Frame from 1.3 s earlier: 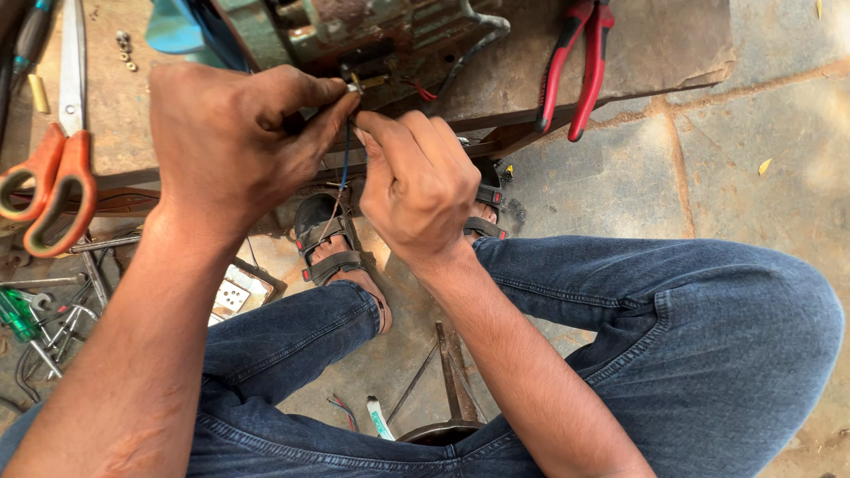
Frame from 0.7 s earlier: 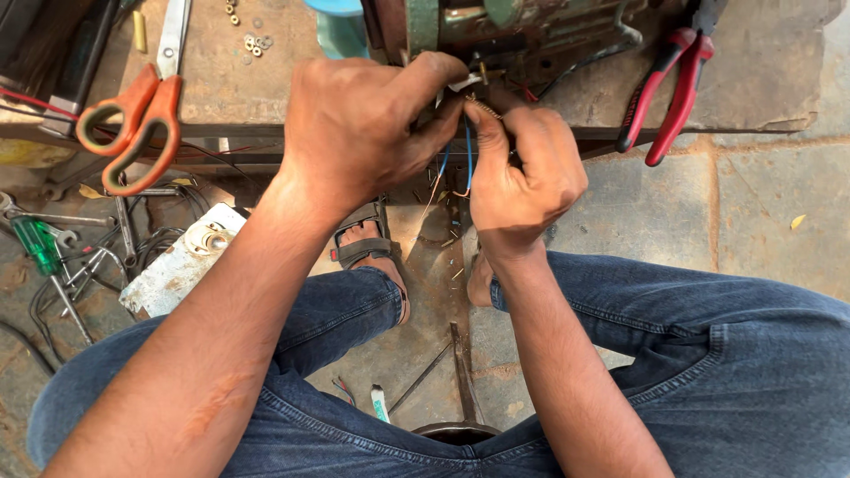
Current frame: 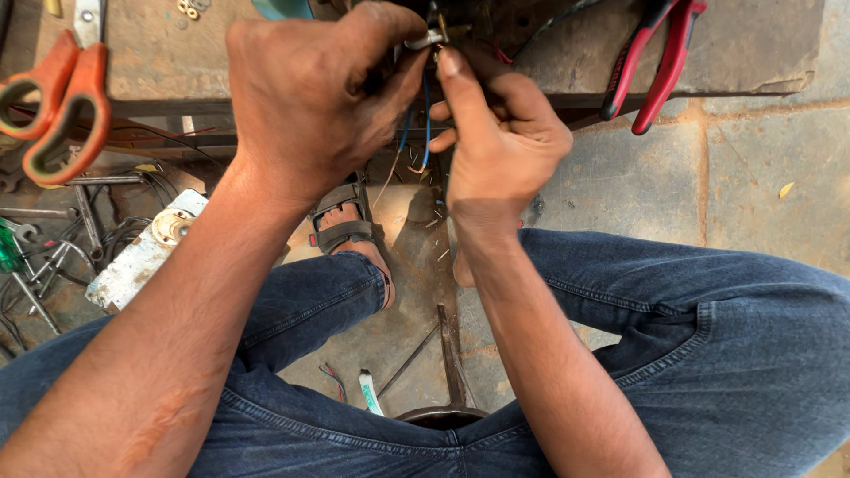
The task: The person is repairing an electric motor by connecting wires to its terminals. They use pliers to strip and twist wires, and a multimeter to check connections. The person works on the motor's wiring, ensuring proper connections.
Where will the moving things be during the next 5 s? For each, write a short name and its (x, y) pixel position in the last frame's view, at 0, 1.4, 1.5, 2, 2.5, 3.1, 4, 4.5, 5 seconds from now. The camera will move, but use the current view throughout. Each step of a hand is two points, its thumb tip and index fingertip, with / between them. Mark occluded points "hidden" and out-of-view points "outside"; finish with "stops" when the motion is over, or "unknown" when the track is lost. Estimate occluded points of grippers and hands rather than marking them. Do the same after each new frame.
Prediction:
left hand: (416, 54)/(403, 41) (404, 60)/(405, 49) (405, 58)/(404, 44) (401, 53)/(383, 50) (409, 47)/(397, 55) (400, 65)/(405, 47) (411, 63)/(413, 37) (408, 63)/(409, 37) (408, 74)/(404, 46)
right hand: (453, 66)/(456, 65) (463, 61)/(450, 69) (463, 63)/(448, 72) (461, 55)/(449, 88) (458, 65)/(446, 122) (457, 63)/(443, 82) (436, 75)/(433, 92) (429, 83)/(436, 97) (426, 89)/(433, 91)

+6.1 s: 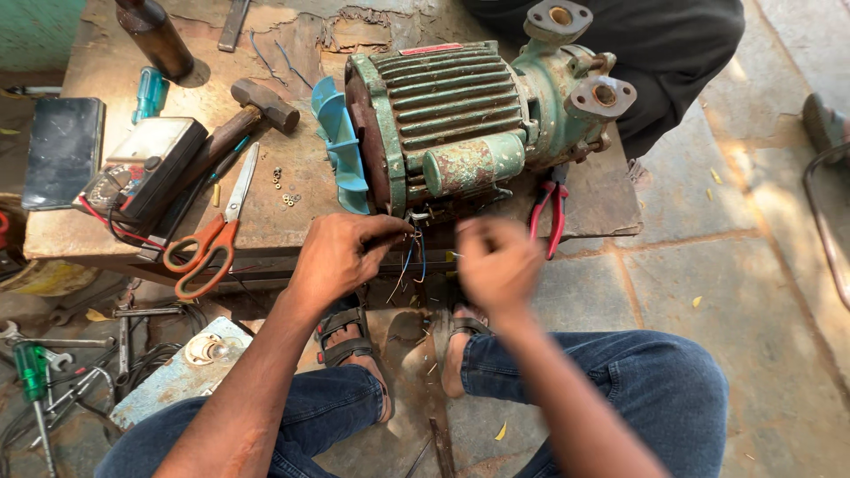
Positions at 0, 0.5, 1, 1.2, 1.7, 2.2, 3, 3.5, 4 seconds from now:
red-handled pliers: (550, 206) (546, 200) (542, 277) (507, 291) (480, 262) (464, 266) (462, 294) (455, 270) (445, 259)
blue wires with stripped ends: (414, 255) (410, 248) (413, 246) (412, 250) (415, 249) (417, 274) (420, 276) (424, 271) (417, 266)
left hand: (398, 238)/(406, 222) (407, 257)/(405, 248) (405, 245)/(412, 259) (404, 249)/(410, 261) (404, 257)/(410, 265) (410, 267)/(415, 268) (413, 274)/(410, 281) (406, 268)/(401, 272) (403, 260)/(400, 263)
right hand: (471, 221)/(477, 222) (527, 217)/(551, 208) (593, 322)/(543, 306) (554, 334)/(497, 304) (531, 300)/(480, 266) (516, 297)/(465, 270) (502, 319)/(489, 296) (488, 285)/(467, 268) (479, 279)/(465, 248)

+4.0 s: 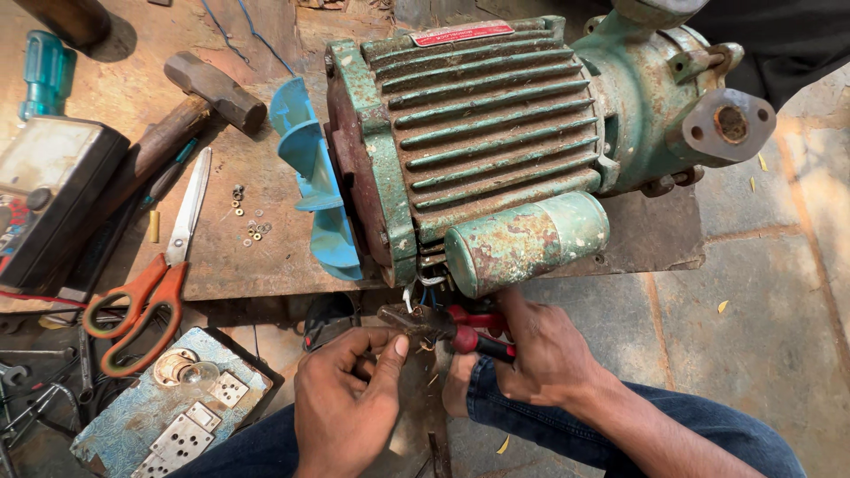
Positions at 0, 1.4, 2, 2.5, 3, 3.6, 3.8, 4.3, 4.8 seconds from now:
red-handled pliers: (460, 329) (613, 255) (617, 228) (639, 262) stops
blue wires with stripped ends: (422, 343) (429, 347) (437, 328) (437, 320) (434, 318) (438, 325) (431, 324) (435, 325) (441, 324)
left hand: (403, 338)/(398, 335) (394, 326)/(386, 310) (434, 303)/(428, 292) (436, 298)/(426, 289) (429, 299)/(422, 291) (431, 299)/(422, 289) (433, 298)/(420, 292) (434, 286)/(412, 302) (434, 298)/(436, 287)
right hand: (502, 350)/(484, 306) (614, 285)/(612, 265) (590, 223)/(627, 214) (451, 292)/(448, 274) (445, 282)/(452, 277) (448, 300)/(456, 288) (450, 298)/(455, 287) (447, 290)/(449, 279) (453, 284)/(458, 276)

